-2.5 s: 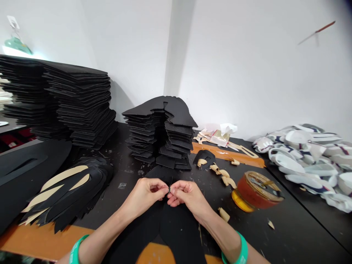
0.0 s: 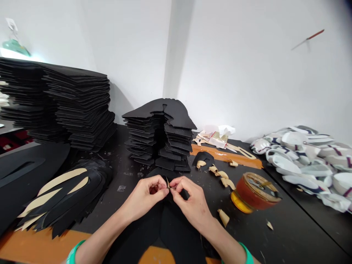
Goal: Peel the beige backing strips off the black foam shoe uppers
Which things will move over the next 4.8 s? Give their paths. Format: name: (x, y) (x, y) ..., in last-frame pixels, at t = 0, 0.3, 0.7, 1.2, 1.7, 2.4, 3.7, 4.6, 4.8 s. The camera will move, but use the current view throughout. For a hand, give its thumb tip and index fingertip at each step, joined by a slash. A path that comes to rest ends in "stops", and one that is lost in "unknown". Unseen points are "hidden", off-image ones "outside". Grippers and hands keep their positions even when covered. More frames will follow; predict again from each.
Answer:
black U-shaped adhesive strip: (168, 189) (170, 181) (166, 181) (163, 190) (160, 211) (162, 204) (163, 201) (161, 204) (160, 205)
beige backing strip: (168, 184) (180, 178) (173, 175) (165, 185) (161, 215) (162, 205) (163, 205) (170, 188) (167, 194)
left hand: (168, 188)/(164, 193) (165, 182)/(161, 187) (162, 177)/(158, 181) (145, 179)/(149, 167) (156, 195)/(151, 201) (159, 186)/(153, 191) (158, 187)/(150, 191) (167, 192)/(168, 196) (166, 192)/(169, 196)
right hand: (175, 190)/(180, 198) (183, 174)/(187, 180) (176, 195)/(176, 191) (176, 200)/(172, 205) (171, 197)/(174, 201) (169, 189)/(172, 194) (171, 190)/(174, 191) (176, 205)/(164, 198) (174, 204)/(169, 207)

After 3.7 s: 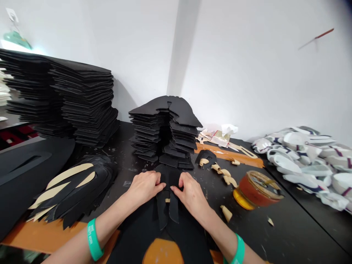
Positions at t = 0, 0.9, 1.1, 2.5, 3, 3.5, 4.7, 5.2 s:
black U-shaped adhesive strip: (168, 197) (167, 199) (166, 200) (167, 214) (166, 215) (165, 213) (163, 202) (165, 206)
beige backing strip: (168, 200) (175, 184) (172, 190) (172, 245) (172, 254) (214, 249) (159, 220) (157, 237)
left hand: (163, 183)/(155, 187) (172, 188)/(173, 191) (171, 188)/(173, 191) (175, 212)/(176, 206) (174, 219)/(176, 205) (172, 239)/(175, 206) (163, 168)/(169, 187) (161, 203)/(169, 195)
right hand: (175, 187)/(178, 187) (181, 200)/(169, 194) (179, 200)/(174, 202) (180, 238)/(174, 244) (179, 248)/(176, 251) (228, 245)/(219, 241) (165, 220)/(161, 226) (162, 237)/(157, 238)

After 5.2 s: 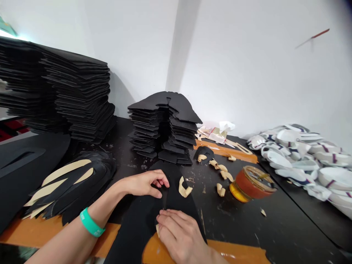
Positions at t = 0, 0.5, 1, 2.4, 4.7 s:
black foam shoe upper: (164, 212) (164, 212) (164, 212) hidden (14, 169)
black U-shaped adhesive strip: (166, 200) (165, 201) (167, 203) hidden outside
beige backing strip: (158, 230) (159, 235) (187, 233) hidden hidden
black foam shoe upper: (168, 100) (168, 100) (168, 100) (168, 100) (159, 210)
left hand: (161, 198)/(169, 189) (163, 209)/(170, 191) (168, 230)/(172, 193) unknown
right hand: (163, 229)/(158, 230) (164, 232)/(158, 235) (184, 224)/(191, 239) (196, 130)/(195, 115) (171, 199)/(169, 198)

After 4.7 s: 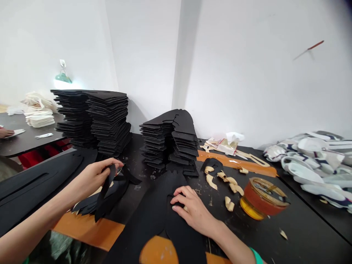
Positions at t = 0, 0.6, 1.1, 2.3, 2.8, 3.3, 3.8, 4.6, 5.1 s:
black foam shoe upper: (165, 216) (172, 223) stops
black U-shaped adhesive strip: (113, 180) (172, 183) (173, 186) (178, 181) (178, 182) (178, 185) (177, 186) (179, 188) (178, 190)
left hand: (118, 167)/(124, 168) (164, 178)/(173, 172) (168, 180)/(172, 175) (179, 184)/(178, 187) (177, 185)/(180, 189) (177, 185)/(179, 189) (175, 184)/(176, 190) (176, 180)/(175, 184) (180, 183)/(176, 186)
right hand: (176, 207)/(174, 206) (176, 184)/(175, 185) (177, 184)/(176, 190) (180, 182)/(180, 185) (180, 183)/(179, 187) (180, 183)/(180, 189) (179, 184)/(180, 190) (186, 176)/(191, 183) (182, 188)/(188, 193)

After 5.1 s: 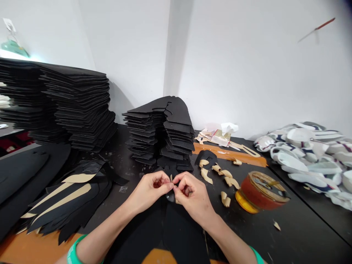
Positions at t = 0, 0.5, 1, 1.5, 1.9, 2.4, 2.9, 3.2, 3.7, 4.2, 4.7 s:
black U-shaped adhesive strip: (171, 192) (172, 183) (169, 180) (168, 179) (174, 204) (168, 222) (163, 216) (161, 210) (163, 205) stops
beige backing strip: (172, 180) (180, 180) (175, 173) (173, 170) (172, 204) (170, 232) (162, 227) (161, 219) (163, 215) (165, 212) (164, 212)
left hand: (173, 184)/(168, 187) (164, 182)/(163, 185) (162, 172)/(160, 176) (164, 174)/(162, 177) (155, 177)/(160, 175) (158, 198)/(156, 194) (156, 199)/(152, 201) (161, 193)/(154, 195) (159, 189)/(155, 192) stops
right hand: (175, 189)/(182, 195) (182, 177)/(189, 185) (188, 173)/(194, 170) (177, 187)/(171, 188) (180, 188)/(186, 192) (177, 200)/(182, 206) (171, 199)/(174, 206) (171, 196)/(172, 201) (171, 193)/(174, 199) (173, 192)/(175, 198) (173, 193)/(176, 196)

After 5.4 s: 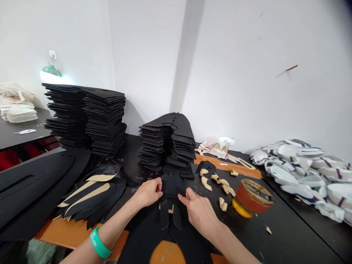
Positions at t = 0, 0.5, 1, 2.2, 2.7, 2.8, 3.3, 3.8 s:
black U-shaped adhesive strip: (171, 203) (169, 203) (171, 208) (168, 216) (167, 213) (166, 209) (168, 201) (167, 206)
beige backing strip: (171, 210) (176, 191) (171, 217) (174, 256) (216, 235) (213, 225) (167, 192) (165, 228)
left hand: (159, 193)/(159, 192) (173, 198)/(174, 198) (173, 198)/(175, 197) (177, 219)/(178, 210) (175, 215)/(177, 206) (167, 214)/(175, 204) (170, 186)/(166, 193) (169, 181)/(168, 194)
right hand: (192, 205)/(179, 197) (181, 206)/(174, 201) (186, 226)/(180, 233) (184, 243)/(178, 249) (211, 233)/(211, 241) (205, 218)/(205, 223) (169, 208)/(165, 195) (174, 222)/(169, 229)

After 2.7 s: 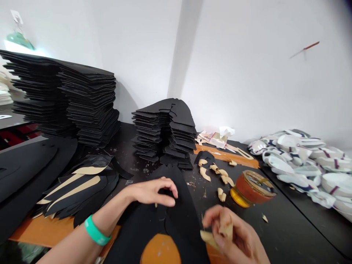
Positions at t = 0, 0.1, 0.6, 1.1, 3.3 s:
black U-shaped adhesive strip: (164, 208) (163, 204) (166, 194) (164, 200) (168, 205)
beige backing strip: (219, 233) (216, 221) (165, 185) (162, 224) (206, 237)
left hand: (174, 211)/(176, 200) (164, 211)/(174, 199) (168, 179)/(164, 186) (167, 173)/(166, 187) (168, 235)/(171, 195)
right hand: (214, 232)/(214, 238) (206, 215)/(206, 218) (166, 201)/(162, 188) (172, 217)/(166, 223) (192, 225)/(207, 240)

